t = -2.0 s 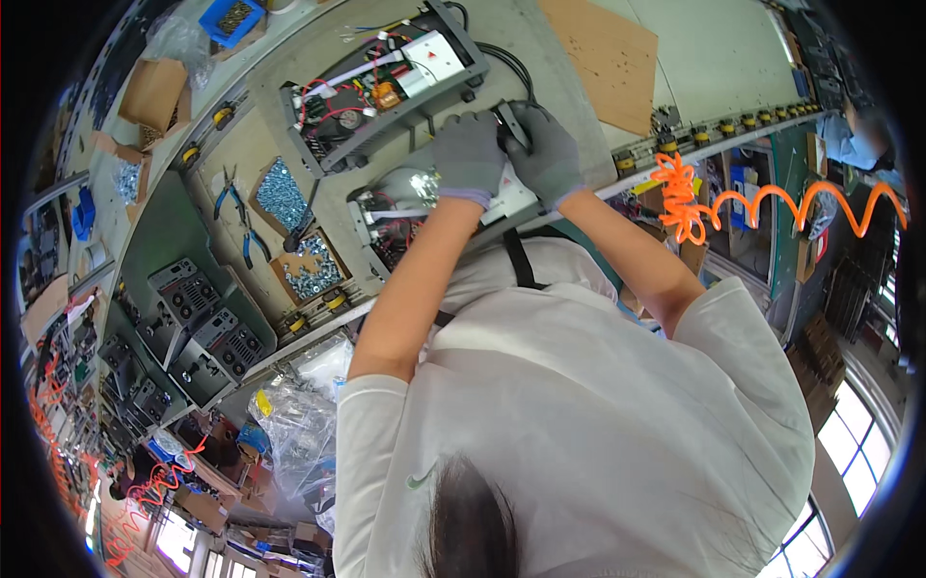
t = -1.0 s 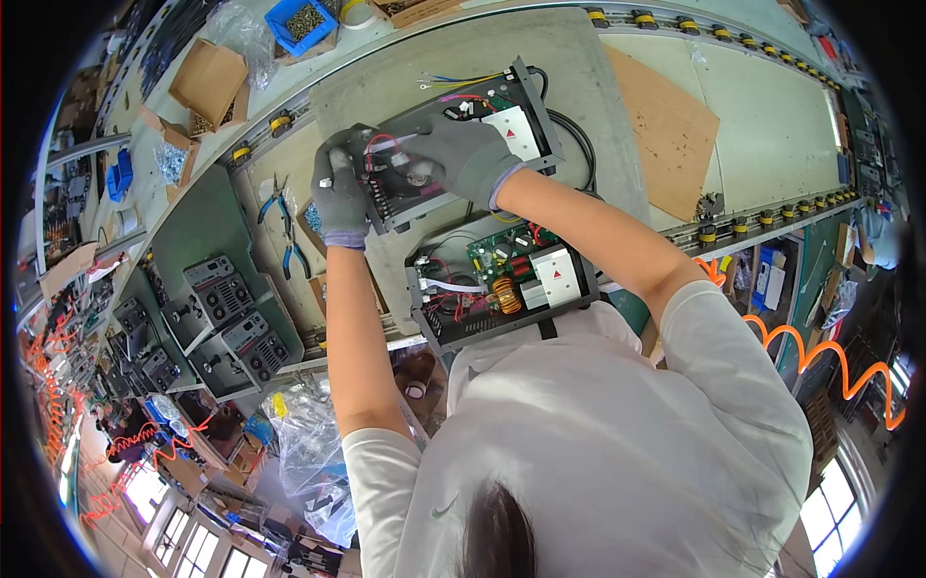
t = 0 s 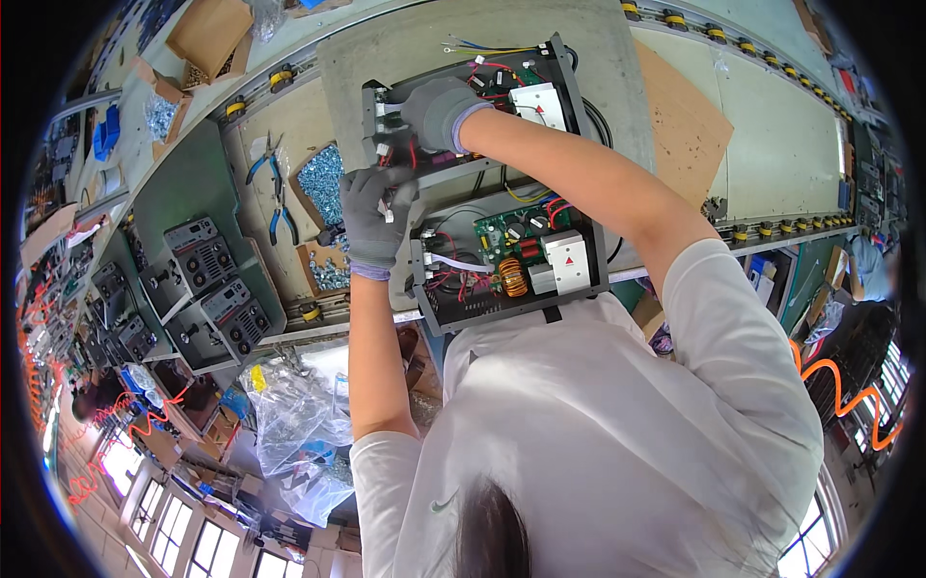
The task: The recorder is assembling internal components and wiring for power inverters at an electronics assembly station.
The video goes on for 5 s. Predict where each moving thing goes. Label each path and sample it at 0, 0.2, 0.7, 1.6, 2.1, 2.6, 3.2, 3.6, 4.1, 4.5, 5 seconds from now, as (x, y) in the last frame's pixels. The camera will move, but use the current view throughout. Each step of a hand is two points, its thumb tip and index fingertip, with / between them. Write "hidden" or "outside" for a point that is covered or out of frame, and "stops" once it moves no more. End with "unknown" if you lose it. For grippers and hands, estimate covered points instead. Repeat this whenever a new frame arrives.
left hand: (411, 187)/(406, 176) (413, 185)/(407, 174) (417, 181)/(410, 174) (355, 165)/(365, 141) (386, 156)/(383, 154) (371, 153)/(350, 144) (389, 153)/(361, 141) (391, 159)/(362, 138) (398, 125)/(401, 94) (349, 100)/(355, 102) (390, 102)/(379, 95)
right hand: (431, 132)/(428, 123) (430, 134)/(429, 123) (423, 132)/(419, 127) (414, 150)/(400, 143) (416, 143)/(395, 139) (411, 122)/(407, 116) (407, 126)/(402, 121) (411, 132)/(402, 123) (425, 150)/(402, 154) (408, 124)/(396, 120) (402, 100)/(398, 94)

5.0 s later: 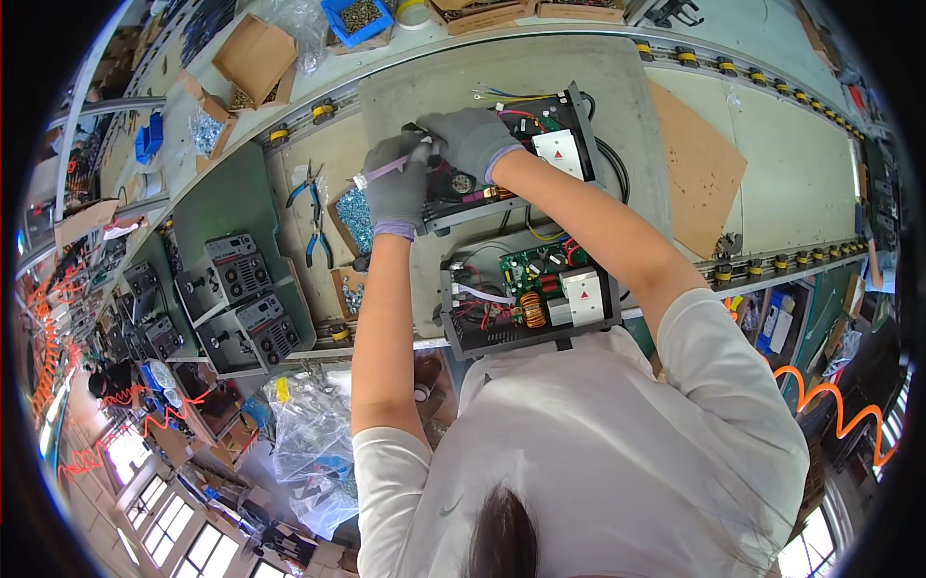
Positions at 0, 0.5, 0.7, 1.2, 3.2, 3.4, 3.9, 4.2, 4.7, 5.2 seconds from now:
left hand: (424, 144)/(414, 137) (388, 146)/(395, 137) (393, 145)/(401, 137) (393, 145)/(403, 137) (427, 137)/(426, 122) (438, 141)/(438, 123) (466, 171)/(457, 164) (469, 176)/(458, 163) (467, 172)/(454, 167) (467, 176)/(452, 168)
right hand: (435, 143)/(432, 136) (446, 136)/(440, 131) (442, 136)/(439, 132) (445, 137)/(441, 133) (469, 147)/(460, 132) (495, 185)/(491, 172) (511, 193)/(503, 178) (518, 178)/(516, 167) (523, 170)/(524, 161) (522, 171)/(521, 161)

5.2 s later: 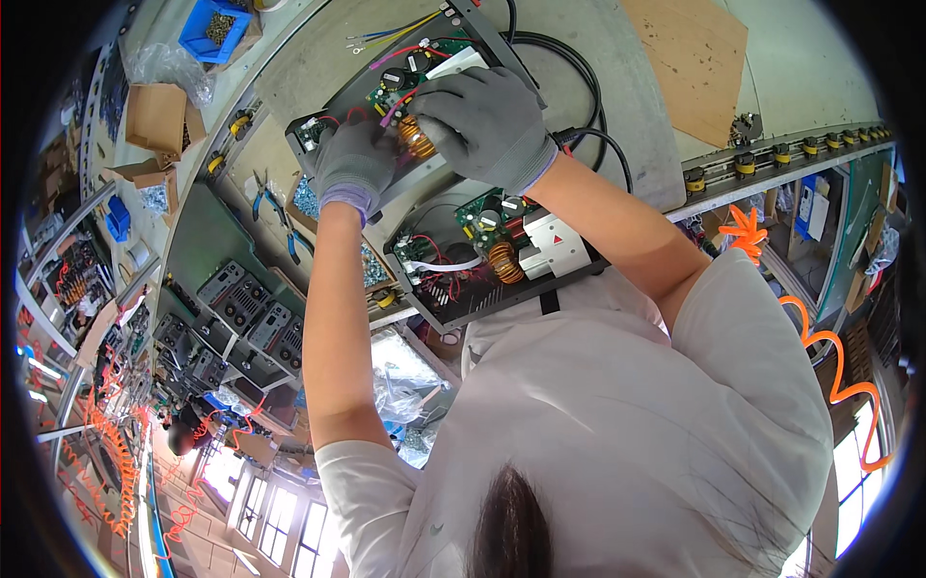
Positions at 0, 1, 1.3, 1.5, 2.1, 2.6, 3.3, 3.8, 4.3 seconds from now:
open black power inverter chassis with circuit board and wiring: (412, 108) (414, 112) (414, 113) (412, 114) (404, 103) (404, 115) (400, 109) (394, 116) (391, 115)
left hand: (389, 135)/(374, 131) (384, 135)/(369, 137) (389, 131)/(369, 132) (387, 133)/(370, 127) (392, 132)/(377, 118) (442, 134)/(417, 123) (336, 163)/(342, 154) (336, 176)/(337, 164) (320, 178)/(323, 164)
right hand: (427, 120)/(421, 109) (428, 126)/(421, 114) (426, 126)/(421, 115) (424, 125)/(421, 113) (446, 95)/(438, 84) (451, 114)/(438, 97) (423, 130)/(401, 126) (410, 74)/(391, 89) (332, 139)/(330, 138)

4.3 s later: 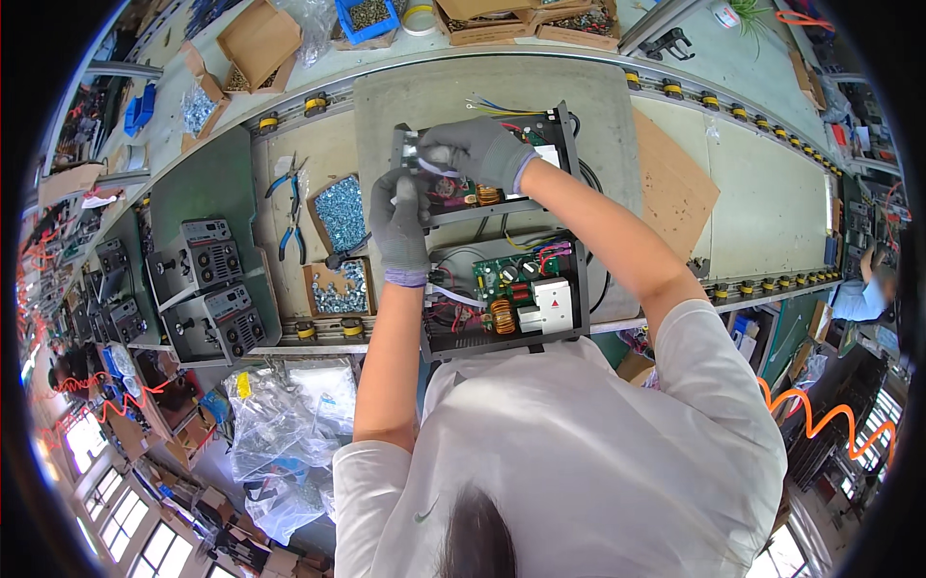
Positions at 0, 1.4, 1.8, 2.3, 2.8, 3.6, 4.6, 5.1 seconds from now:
left hand: (410, 176)/(410, 169) (404, 186)/(383, 170) (405, 187)/(385, 166) (388, 194)/(385, 186) (388, 190)/(388, 180) (394, 186)/(386, 169) (460, 140)/(457, 118) (518, 126)/(509, 122)
right hand: (432, 155)/(424, 154) (416, 138)/(422, 137) (416, 148)/(417, 142) (407, 196)/(401, 180) (406, 186)/(401, 178) (416, 165)/(417, 164) (530, 127)/(523, 124) (529, 127)/(526, 118)

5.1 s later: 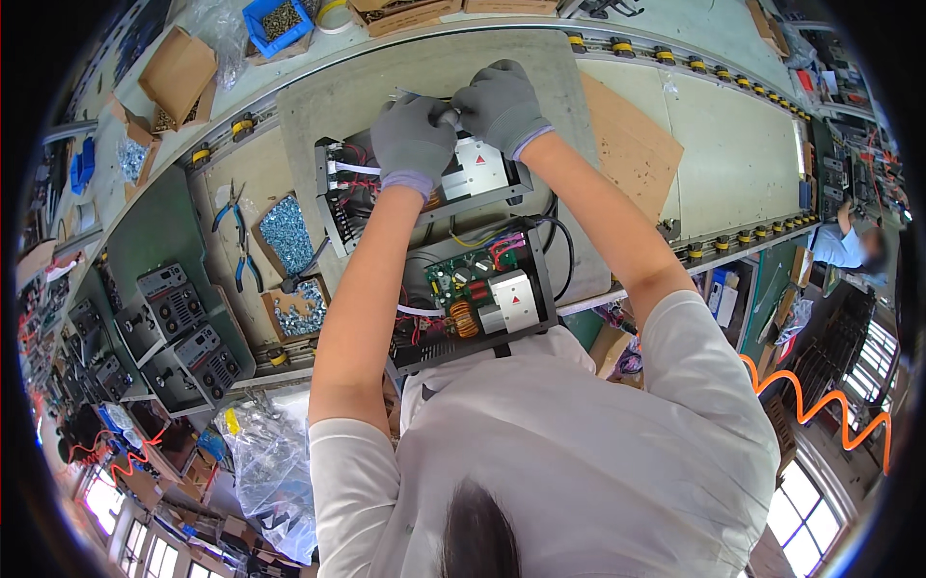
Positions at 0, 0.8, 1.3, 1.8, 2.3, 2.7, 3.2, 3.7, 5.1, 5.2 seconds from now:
open black power inverter chassis with circuit board and wiring: (422, 171) (425, 171) (438, 187) (435, 182) (435, 185) (435, 183) (435, 183) (434, 183) (418, 172) (418, 172)
left hand: (450, 114)/(440, 111) (397, 115)/(387, 112) (404, 128)/(395, 126) (410, 129)/(400, 127) (404, 132)/(400, 126) (408, 130)/(399, 126) (409, 129)/(399, 127) (404, 132)/(399, 128) (370, 101)/(373, 81) (364, 101)/(365, 82)
right hand: (462, 113)/(459, 104) (462, 110)/(464, 107) (490, 127)/(492, 125) (490, 128)/(493, 124) (493, 131)/(492, 126) (493, 126)/(490, 118) (490, 128)/(491, 122) (489, 131)/(495, 128) (433, 86)/(430, 79) (438, 81)/(433, 74)

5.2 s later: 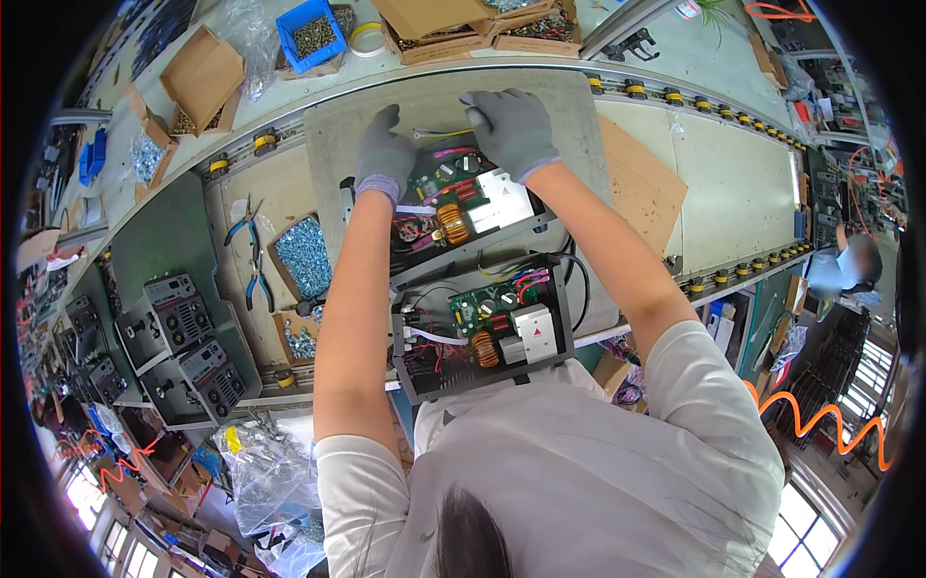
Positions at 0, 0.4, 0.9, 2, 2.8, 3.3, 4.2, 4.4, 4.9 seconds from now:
left hand: (395, 130)/(396, 110) (419, 104)/(430, 104) (438, 110)/(437, 105) (451, 134)/(445, 121) (483, 128)/(482, 123) (492, 133)/(491, 131) (498, 136)/(500, 130) (513, 158)/(521, 145) (494, 144)/(489, 138)
right hand: (473, 117)/(468, 110) (501, 148)/(502, 135) (509, 136)/(511, 127) (499, 139)/(504, 130) (508, 163)/(511, 150) (515, 160)/(518, 151) (516, 165)/(518, 156) (526, 166)/(533, 160) (521, 159)/(531, 132)

